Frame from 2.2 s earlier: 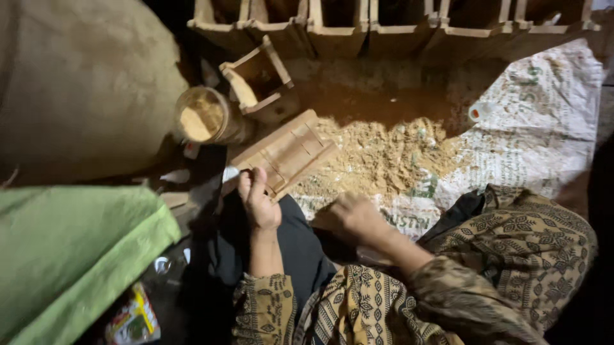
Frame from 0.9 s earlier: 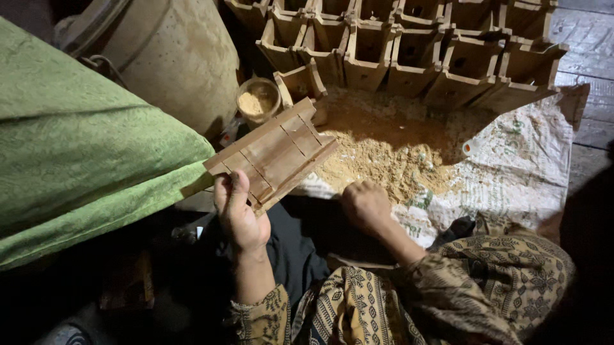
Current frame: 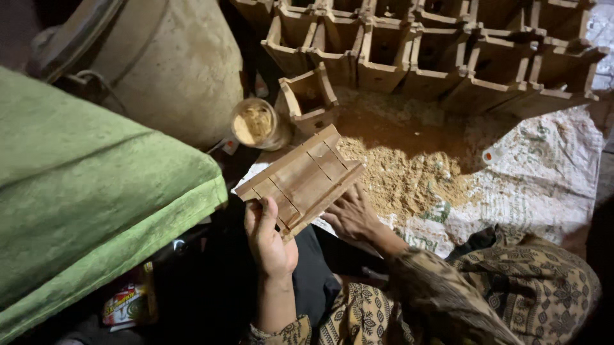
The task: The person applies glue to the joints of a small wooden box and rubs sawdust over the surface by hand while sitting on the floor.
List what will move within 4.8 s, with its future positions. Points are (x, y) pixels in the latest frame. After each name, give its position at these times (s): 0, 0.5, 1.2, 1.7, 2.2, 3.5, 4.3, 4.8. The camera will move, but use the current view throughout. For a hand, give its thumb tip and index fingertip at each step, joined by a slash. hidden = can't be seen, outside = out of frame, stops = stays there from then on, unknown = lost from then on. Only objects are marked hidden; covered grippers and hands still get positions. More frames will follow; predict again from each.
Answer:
small wooden box: (301, 181) (336, 170) (346, 166) (357, 174) (360, 180) (361, 187) stops
left hand: (268, 196)/(270, 200) (305, 179)/(308, 186) (327, 163)/(328, 166) (330, 170)/(331, 176) (336, 174)/(334, 183) (333, 185)/(336, 191) stops
right hand: (321, 219)/(316, 203) (360, 200)/(353, 190) (445, 164)/(445, 158) (416, 175)/(419, 173) (414, 173)/(416, 168) (402, 181)/(409, 173) (404, 182)/(408, 173) (392, 190)/(401, 170)

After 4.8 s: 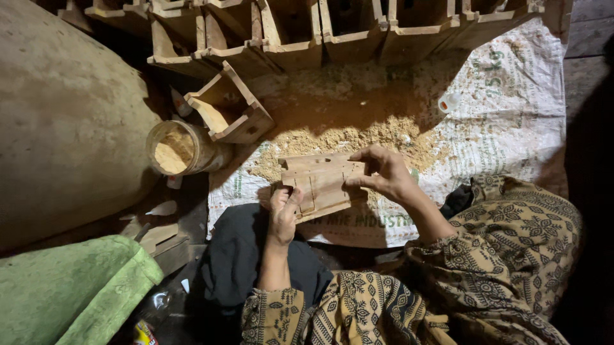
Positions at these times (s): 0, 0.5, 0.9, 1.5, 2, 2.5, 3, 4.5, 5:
left hand: (294, 194)/(300, 194) (292, 192)/(296, 198) (294, 192)/(298, 195) (298, 192)/(302, 196) (296, 189)/(300, 194) (300, 190)/(304, 192) (297, 189)/(299, 196) (302, 191)/(305, 194) (324, 202)/(315, 195)
right hand: (350, 183)/(355, 157) (364, 151)/(363, 155) (406, 135)/(405, 140) (388, 136)/(389, 133) (375, 146)/(377, 139) (356, 169)/(359, 159) (354, 166)/(355, 157) (409, 140)/(407, 140) (345, 171)/(351, 168)

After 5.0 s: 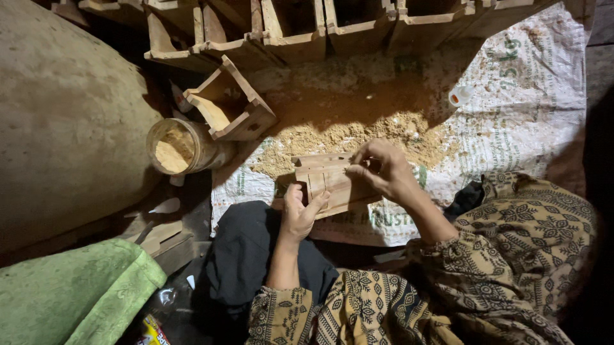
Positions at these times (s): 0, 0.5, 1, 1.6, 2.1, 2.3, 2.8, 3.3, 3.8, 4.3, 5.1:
left hand: (329, 200)/(320, 193) (330, 199)/(324, 188) (328, 201)/(322, 190) (328, 203)/(314, 194) (331, 198)/(319, 193) (330, 199)/(319, 191) (325, 201)/(314, 195) (312, 194)/(319, 196) (306, 194)/(318, 183) (303, 185)/(324, 186) (301, 183)/(316, 172)
right hand: (351, 169)/(357, 166) (347, 171)/(354, 162) (346, 171)/(348, 154) (419, 129)/(421, 134) (351, 168)/(354, 163) (342, 166)/(349, 159) (379, 134)/(378, 133) (414, 133)/(415, 133) (355, 163)/(358, 164) (322, 195)/(320, 167) (318, 200)/(321, 167)

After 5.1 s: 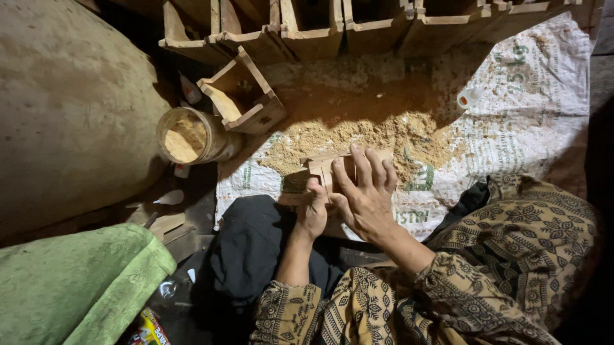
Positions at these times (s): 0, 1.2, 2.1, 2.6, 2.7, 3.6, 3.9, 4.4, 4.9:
left hand: (311, 179)/(324, 168) (313, 186)/(325, 176) (310, 181)/(332, 168) (314, 175)/(331, 176) (308, 179)/(330, 180) (315, 187)/(330, 183) (316, 186)/(333, 179) (316, 185)/(327, 183) (317, 185)/(327, 183)
right hand: (329, 195)/(334, 163) (411, 133)/(416, 124) (330, 168)/(326, 165) (324, 200)/(317, 176) (325, 197)/(317, 168) (333, 158)/(334, 154) (331, 147)/(328, 146) (429, 144)/(430, 144) (403, 141)/(400, 140)

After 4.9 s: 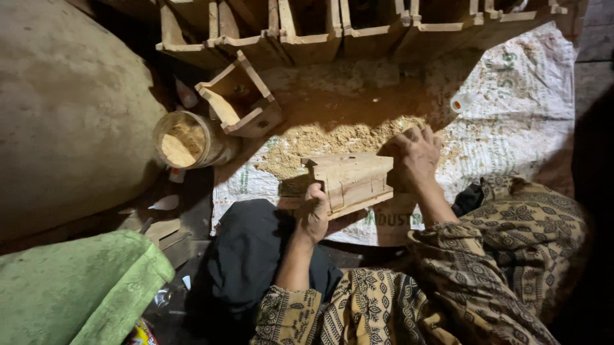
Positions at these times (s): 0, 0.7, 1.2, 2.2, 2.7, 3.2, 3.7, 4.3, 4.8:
right hand: (398, 144)/(396, 143) (329, 178)/(341, 161) (327, 174)/(337, 160) (401, 156)/(404, 156) (359, 173)/(369, 164) (376, 150)/(377, 148) (381, 163)/(385, 144) (362, 162)/(365, 153) (335, 182)/(343, 153)

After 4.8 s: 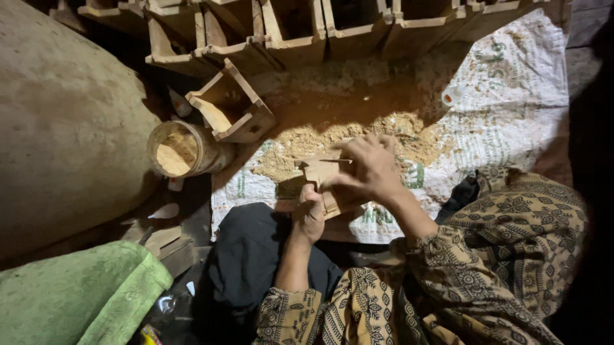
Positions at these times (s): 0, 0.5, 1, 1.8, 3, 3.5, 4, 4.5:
right hand: (328, 182)/(334, 153) (370, 138)/(370, 134) (395, 149)/(398, 150) (329, 170)/(342, 160) (344, 152)/(343, 143) (399, 153)/(401, 153) (333, 173)/(336, 170) (330, 158)/(332, 153)

